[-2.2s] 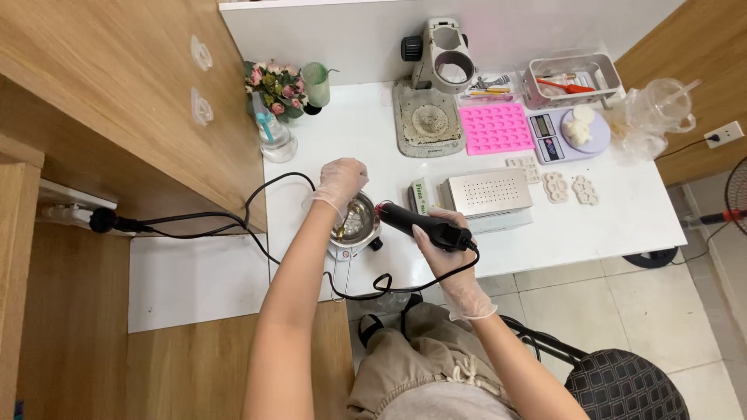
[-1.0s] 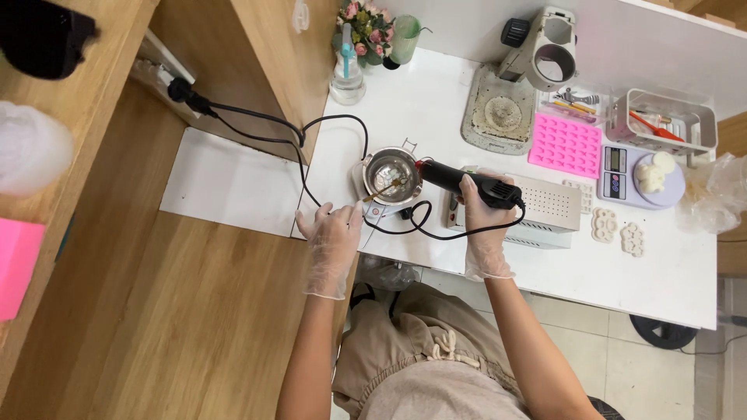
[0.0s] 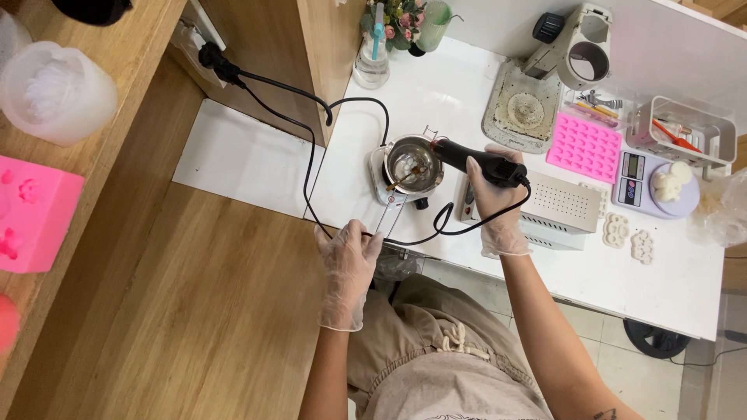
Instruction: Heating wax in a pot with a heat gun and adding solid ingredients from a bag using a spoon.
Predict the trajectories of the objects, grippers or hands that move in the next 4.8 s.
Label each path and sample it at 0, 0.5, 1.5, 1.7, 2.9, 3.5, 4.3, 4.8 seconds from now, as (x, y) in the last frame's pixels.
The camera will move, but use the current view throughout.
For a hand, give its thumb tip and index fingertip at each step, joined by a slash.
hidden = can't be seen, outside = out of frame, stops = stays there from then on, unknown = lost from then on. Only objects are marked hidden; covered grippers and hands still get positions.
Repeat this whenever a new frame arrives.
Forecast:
black heat gun with red nozzle: (476, 162) (474, 167) (471, 171) (468, 173) (412, 188) (463, 138) (450, 124) (432, 126)
left hand: (383, 231)/(367, 234) (398, 229)/(373, 226) (389, 227)/(383, 232) (388, 225)/(383, 232) (379, 224)/(365, 213) (380, 228)/(375, 234) stops
right hand: (469, 155)/(490, 148) (468, 161)/(488, 154) (463, 169)/(485, 160) (454, 173)/(478, 162) (400, 207)/(407, 186) (452, 131)/(468, 129) (444, 113)/(456, 116) (425, 116)/(437, 122)

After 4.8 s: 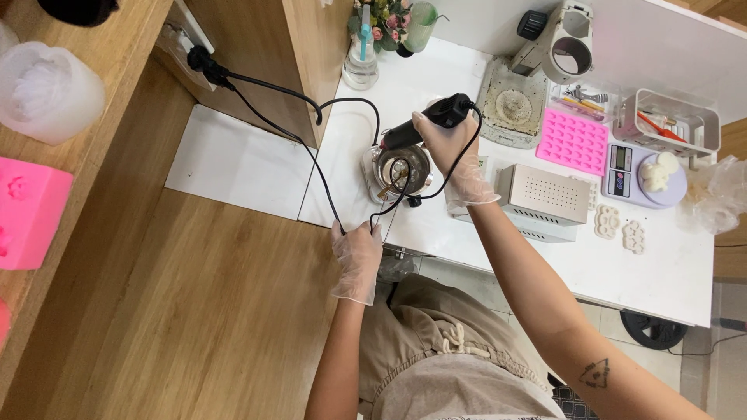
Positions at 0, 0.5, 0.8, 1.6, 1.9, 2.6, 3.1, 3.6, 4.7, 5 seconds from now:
black heat gun with red nozzle: (425, 124) (437, 120) (454, 128) (435, 127) (415, 111) (406, 114) (441, 132) (437, 138) stops
left hand: (379, 225)/(374, 233) (377, 224)/(373, 234) (380, 225)/(375, 235) (382, 221)/(372, 233) (362, 197)/(358, 209) (377, 200)/(374, 210) stops
right hand: (418, 114)/(430, 119) (419, 111)/(435, 115) (436, 119)/(455, 130) (414, 137)/(437, 122) (405, 130)/(417, 116) (386, 132)/(406, 105) (430, 130)/(435, 132) (428, 138)/(432, 141) (423, 140)/(431, 141) (422, 142)/(431, 140)

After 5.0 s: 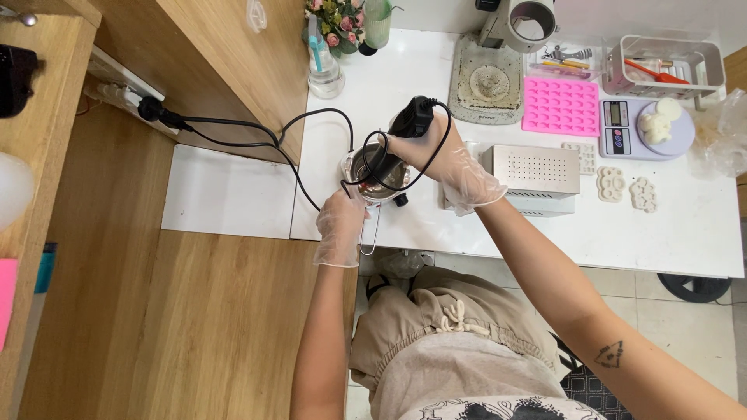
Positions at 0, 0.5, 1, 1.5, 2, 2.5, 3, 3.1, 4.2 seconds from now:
black heat gun with red nozzle: (398, 140) (398, 140) (398, 141) (402, 139) (403, 136) (398, 142) (397, 136) (398, 138) (415, 139)
left hand: (359, 203)/(365, 209) (357, 205)/(363, 210) (356, 204)/(364, 211) (360, 194)/(359, 202) (355, 194)/(354, 200) (365, 194)/(363, 205) stops
right hand: (385, 145)/(396, 141) (386, 147)/(395, 146) (384, 146)/(396, 147) (385, 140)/(401, 145) (386, 141)/(400, 147) (382, 151)/(397, 148) (378, 147)/(396, 144) (379, 148)/(397, 143) (396, 138)/(414, 138)

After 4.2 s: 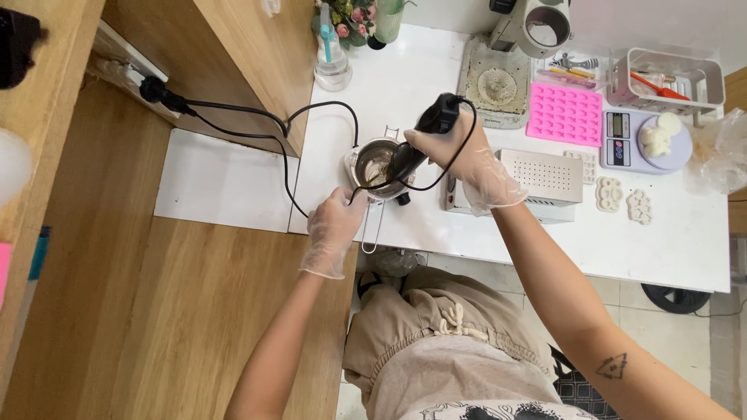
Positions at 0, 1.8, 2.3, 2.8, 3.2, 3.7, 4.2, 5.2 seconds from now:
black heat gun with red nozzle: (423, 138) (277, 206) stops
gold spoon: (371, 181) (367, 107) stops
plastic bag of white wax: hidden hidden hidden hidden hidden outside outside (391, 133)
left hand: (371, 194)/(359, 201) (254, 216)/(268, 197) (253, 210)/(267, 188) (313, 245)/(302, 227) (292, 216)/(297, 203) (354, 192)/(351, 177) (378, 183)/(370, 166) (398, 183)/(370, 164)

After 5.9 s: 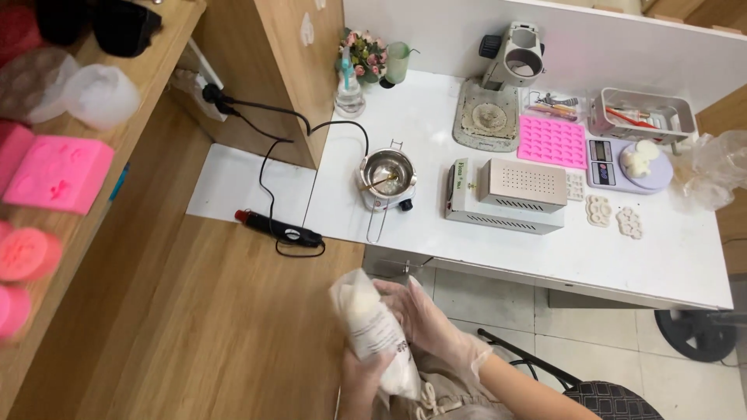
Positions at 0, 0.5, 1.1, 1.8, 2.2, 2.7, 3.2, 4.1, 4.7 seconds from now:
steel melting pot with wire handle: (388, 174) (412, 214) (411, 206) (417, 210) stops
small white hot plate with black knob: (386, 188) (405, 225) (405, 216) (415, 219) stops
plastic bag of white wax: (375, 333) (337, 363) (339, 383) (449, 337) (485, 301) (482, 313) (498, 326) (487, 310) (474, 317)
white machine with perforated metal top: (508, 195) (508, 195) (508, 195) (508, 195) (692, 309) (641, 332) (625, 336) (581, 340) (581, 340)
left hand: (387, 355)/(382, 337) (350, 376)/(341, 361) (353, 403)/(348, 381) (441, 357)/(446, 331) (483, 318)/(481, 301) (491, 323)/(472, 309) (508, 326)/(478, 306) (484, 312)/(482, 303) (490, 328)/(482, 320)
right hand: (410, 278)/(370, 286) (413, 250)/(406, 246) (402, 242)/(395, 234) (526, 361)/(501, 363) (633, 329)/(605, 331) (612, 316)/(586, 332) (629, 322)/(606, 337) (492, 307)/(490, 297) (482, 315)/(484, 310)

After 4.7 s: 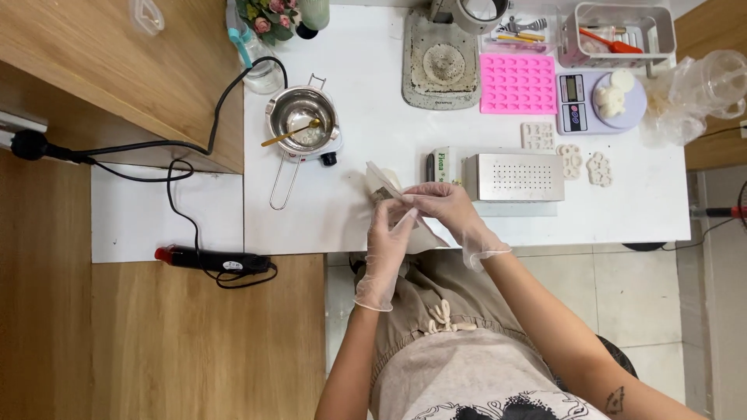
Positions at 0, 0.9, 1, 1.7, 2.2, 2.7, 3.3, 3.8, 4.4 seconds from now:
plastic bag of white wax: (394, 207) (395, 197) (395, 198) (396, 199) (394, 194) (390, 190) (393, 193) (385, 196) (393, 194)
left hand: (415, 210)/(405, 205) (415, 209)/(384, 187) (414, 210)/(386, 186) (418, 209)/(391, 184) (428, 208)/(404, 181) (411, 202)/(402, 177) (398, 188)/(400, 193) (402, 209)/(398, 196) (376, 181)/(381, 187)
right hand: (400, 200)/(403, 195) (403, 195)/(403, 188) (404, 195)/(404, 188) (409, 201)/(408, 189) (409, 199)/(409, 184) (409, 189)/(409, 196) (407, 181)/(403, 199) (397, 192)/(396, 186) (400, 176)/(406, 188)

